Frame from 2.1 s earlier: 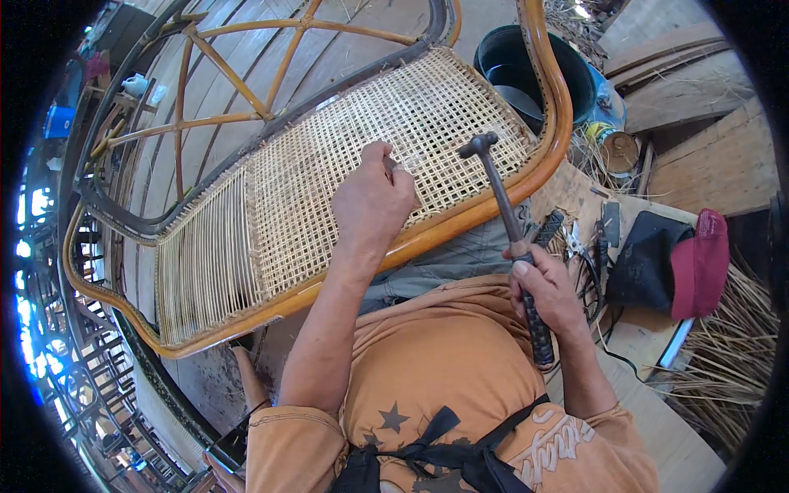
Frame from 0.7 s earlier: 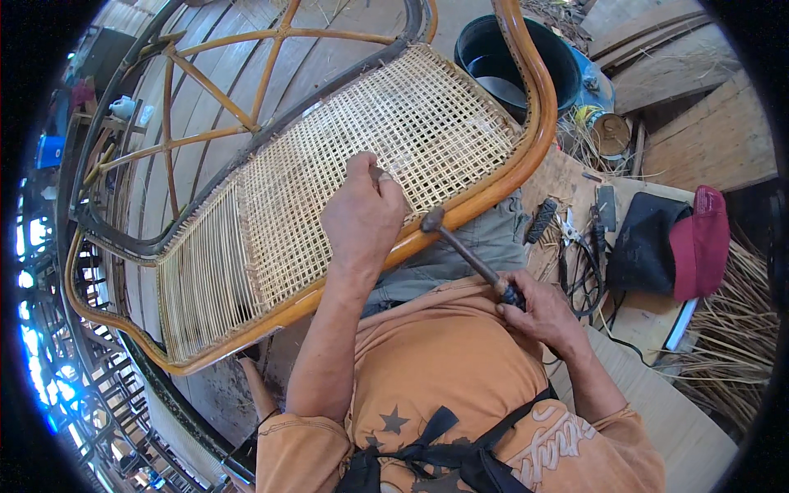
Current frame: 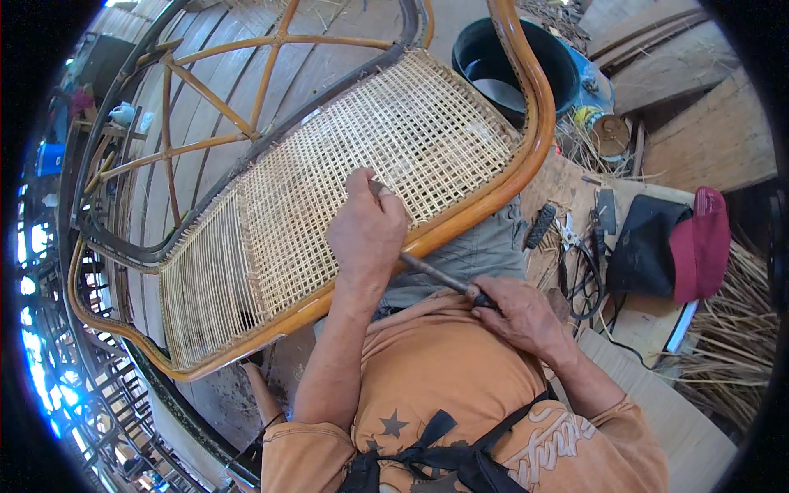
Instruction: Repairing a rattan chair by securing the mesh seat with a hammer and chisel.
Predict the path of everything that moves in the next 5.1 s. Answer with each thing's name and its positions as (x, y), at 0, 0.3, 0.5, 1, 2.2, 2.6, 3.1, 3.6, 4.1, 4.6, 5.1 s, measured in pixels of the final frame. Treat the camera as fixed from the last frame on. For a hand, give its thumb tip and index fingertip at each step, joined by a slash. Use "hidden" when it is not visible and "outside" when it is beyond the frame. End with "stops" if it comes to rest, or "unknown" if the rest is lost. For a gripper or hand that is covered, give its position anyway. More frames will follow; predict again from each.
hammer with black wrapped handle: (469, 291) (474, 289) (476, 286) (480, 219) (401, 236) (422, 253) (424, 221) (439, 261) (442, 242) (447, 265) (458, 260)
flat reddish-brown chisel wedge: (381, 192) (342, 196) (333, 184) (354, 134) (356, 137) (382, 135) (390, 138) (395, 155) (401, 151) (399, 158) (405, 157)
left hand: (384, 193)/(368, 175) (333, 194)/(320, 177) (322, 179)/(308, 167) (350, 128)/(338, 117) (347, 125)/(334, 117) (371, 120)/(358, 111) (382, 124)/(368, 114) (384, 143)/(370, 132) (391, 138)/(374, 127) (386, 144)/(371, 132) (403, 151)/(385, 139)
right hand: (478, 316)/(479, 293) (485, 308)/(491, 287) (487, 305)/(492, 288) (477, 238)/(471, 219) (400, 250)/(408, 237) (430, 277)/(429, 242) (421, 241)/(424, 219) (450, 295)/(450, 262) (443, 268)/(442, 237) (458, 292)/(454, 259) (464, 287)/(460, 248)

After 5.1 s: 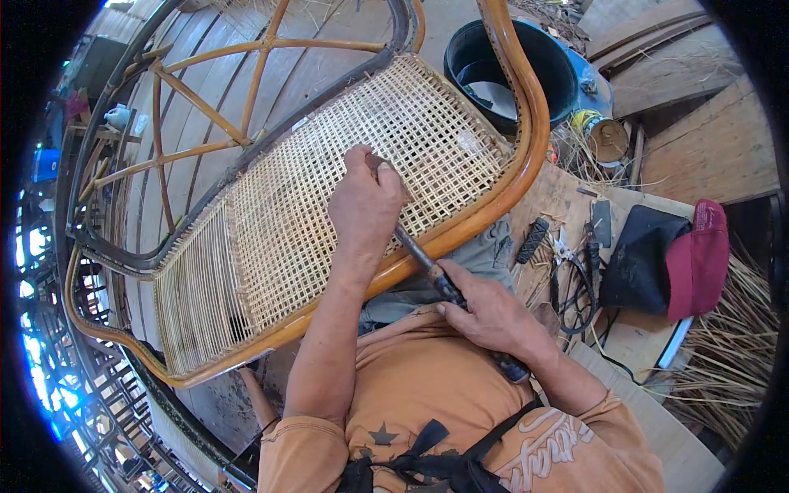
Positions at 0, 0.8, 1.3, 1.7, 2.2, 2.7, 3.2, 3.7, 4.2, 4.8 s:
hammer with black wrapped handle: (440, 279) (449, 298) (451, 300) (453, 294) (436, 277) (423, 253) (431, 265) (430, 258) (437, 250) (426, 247)
flat reddish-brown chisel wedge: (386, 171) (397, 190) (399, 188) (354, 159) (372, 154) (372, 150) (379, 155) (391, 162) (389, 158) (378, 147)
left hand: (383, 166)/(365, 153) (387, 183)/(372, 166) (394, 183)/(376, 166) (334, 149)/(324, 136) (366, 145)/(352, 133) (369, 145)/(354, 133) (370, 144)/(357, 132) (379, 149)/(362, 137) (375, 147)/(360, 137) (368, 134)/(354, 124)
right hand: (446, 307)/(443, 266) (457, 331)/(453, 291) (461, 328)/(455, 284) (462, 325)/(455, 284) (443, 303)/(438, 269) (420, 285)/(421, 256) (437, 292)/(436, 255) (434, 286)/(433, 246) (441, 281)/(441, 243) (433, 277)/(434, 239)

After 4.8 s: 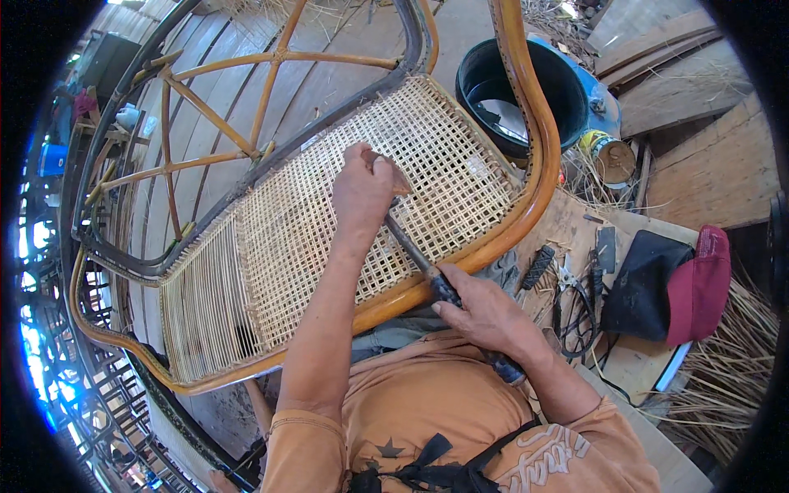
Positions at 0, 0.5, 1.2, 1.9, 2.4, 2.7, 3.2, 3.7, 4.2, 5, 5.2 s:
hammer with black wrapped handle: (435, 277) (419, 273) (431, 292) (438, 286) (419, 262) (402, 224) (406, 265) (407, 249) (417, 257) (399, 214) (397, 229)
flat reddish-brown chisel wedge: (390, 173) (389, 171) (394, 180) (356, 151) (376, 152) (382, 149) (375, 163) (383, 164) (355, 141) (369, 137) (347, 124)
left hand: (379, 160)/(366, 148) (381, 158)/(367, 147) (388, 169)/(371, 158) (344, 138)/(331, 131) (367, 140)/(357, 130) (371, 130)/(359, 123) (365, 146)/(354, 139) (369, 144)/(358, 136) (345, 129)/(334, 120) (363, 127)/(348, 118) (337, 110)/(328, 104)
right hand: (441, 307)/(442, 269) (425, 301)/(427, 274) (443, 316)/(445, 278) (445, 319)/(441, 275) (425, 287)/(429, 264) (404, 240)/(412, 233) (412, 289)/(418, 273) (411, 269)/(418, 255) (419, 280)/(423, 256) (401, 234)/(406, 221) (403, 249)/(404, 233)

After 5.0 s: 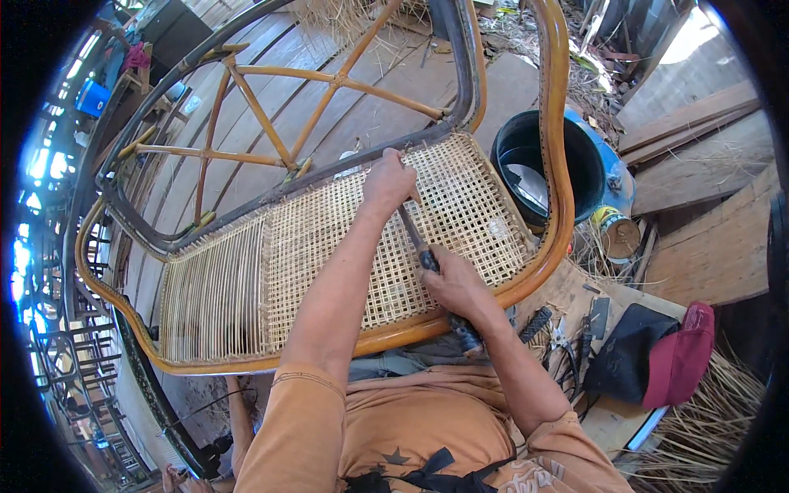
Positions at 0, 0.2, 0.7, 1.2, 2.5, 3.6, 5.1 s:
hammer with black wrapped handle: (425, 255) (422, 269) (413, 251) (405, 227) (410, 250) (416, 233) (415, 230)
flat reddish-brown chisel wedge: (409, 180) (392, 163) (399, 163) (402, 168) (406, 179) (409, 170) (404, 158)
left hand: (407, 170)/(394, 157) (387, 148)/(378, 139) (392, 149)/(385, 141) (395, 149)/(388, 141) (399, 164)/(391, 154) (403, 153)/(395, 143) (402, 147)/(392, 136)
right hand: (424, 273)/(429, 263) (424, 287)/(426, 273) (414, 268)/(420, 259) (405, 236)/(410, 232) (412, 264)/(420, 254) (415, 248)/(422, 241) (415, 247)/(421, 235)

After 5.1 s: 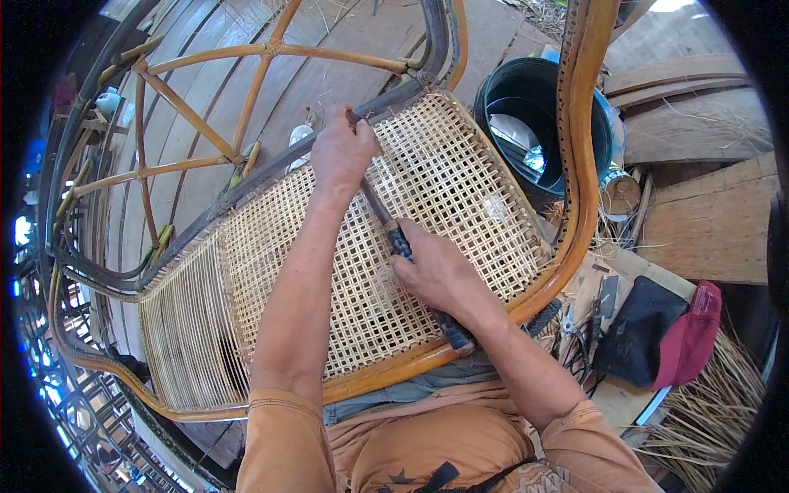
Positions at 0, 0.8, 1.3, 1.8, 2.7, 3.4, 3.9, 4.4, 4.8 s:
hammer with black wrapped handle: (396, 234) (401, 252) (412, 247) (498, 336) (594, 193) (582, 201) (531, 200) (525, 209) (545, 328)
flat reddish-brown chisel wedge: (367, 136) (372, 146) (373, 144) (280, 222) (250, 365) (258, 361) (190, 339) (212, 325) (339, 321)
rattan chair with woven mesh seat: (263, 203) (263, 203) (263, 203) (263, 203) (245, 220) (249, 211) (216, 200) (225, 198) (232, 197)
left hand: (362, 123)/(347, 110) (365, 134)/(350, 119) (372, 139)/(357, 122) (264, 226)/(249, 210) (256, 377)/(233, 374) (263, 376)/(237, 376) (192, 352)/(176, 350) (210, 341)/(196, 330) (329, 340)/(301, 310)
right hand: (400, 260)/(403, 238) (404, 274)/(407, 250) (411, 275)/(415, 250) (494, 358)/(497, 315) (588, 172)/(591, 165) (579, 182)/(588, 175) (514, 191)/(535, 173) (503, 208)/(518, 186) (532, 335)/(544, 322)

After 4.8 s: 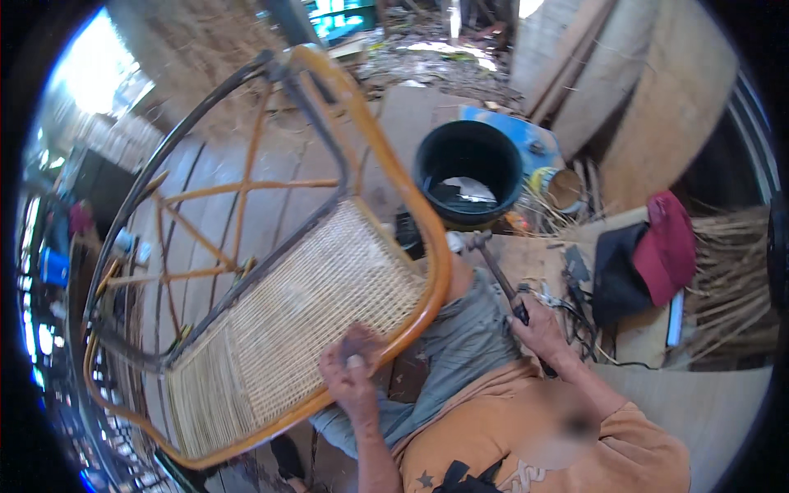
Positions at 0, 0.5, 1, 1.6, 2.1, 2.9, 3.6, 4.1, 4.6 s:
hammer with black wrapped handle: (517, 303) (535, 354) stops
flat reddish-brown chisel wedge: (359, 345) (330, 346) (332, 352) (332, 352) (332, 354) (338, 344) (337, 343) (344, 337) (339, 342)
rattan chair with woven mesh seat: (264, 296) (266, 290) (262, 287) (279, 290) (261, 299) (276, 284) (264, 296) (258, 302) (263, 294)
dark gray rectangular block: hidden hidden hidden hidden hidden (559, 212) (516, 231) (562, 188) (606, 155)
left hand: (355, 359)/(331, 345) (320, 356)/(303, 350) (325, 360)/(305, 355) (326, 351)/(307, 361) (324, 356)/(305, 361) (326, 348)/(309, 352) (332, 353)/(313, 346) (345, 343)/(328, 338) (335, 351)/(317, 342)
right hand: (514, 317)/(520, 304) (538, 366)/(542, 355) (478, 182)/(476, 183) (550, 147)/(544, 154) (510, 225)/(511, 227) (570, 204)/(572, 209) (507, 231)/(518, 211) (578, 185)/(568, 177) (607, 155)/(617, 145)

